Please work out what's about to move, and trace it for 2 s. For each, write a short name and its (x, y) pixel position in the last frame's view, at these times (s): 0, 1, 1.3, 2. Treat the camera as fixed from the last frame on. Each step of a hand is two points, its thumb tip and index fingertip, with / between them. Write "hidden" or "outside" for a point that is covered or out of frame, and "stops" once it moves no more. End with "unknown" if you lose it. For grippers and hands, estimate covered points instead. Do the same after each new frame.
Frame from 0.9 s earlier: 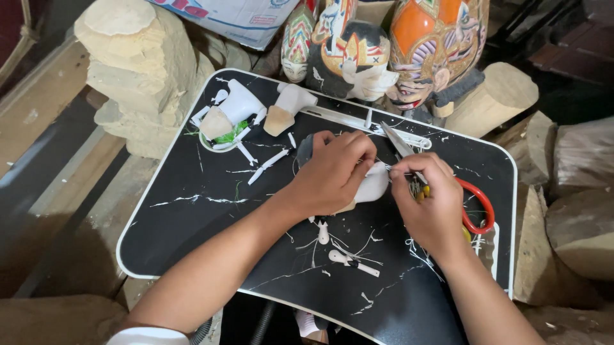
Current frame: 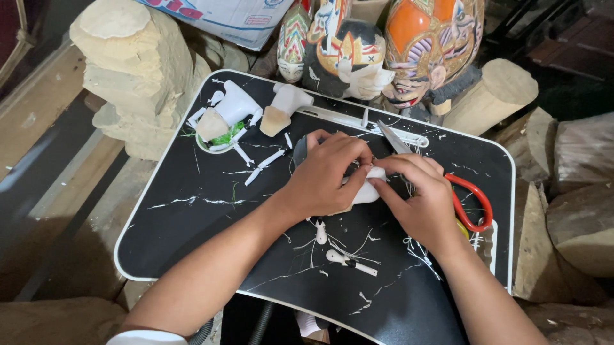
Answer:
white wooden puppet torso with strung arm: (366, 187) (368, 182) (373, 173) (381, 147)
left hand: (367, 168)/(366, 168) (381, 204)/(384, 156) (377, 193)/(383, 148) (371, 162)/(362, 107)
right hand: (372, 178)/(374, 164) (378, 181)/(394, 161) (388, 180)/(399, 152) (373, 193)/(389, 155)

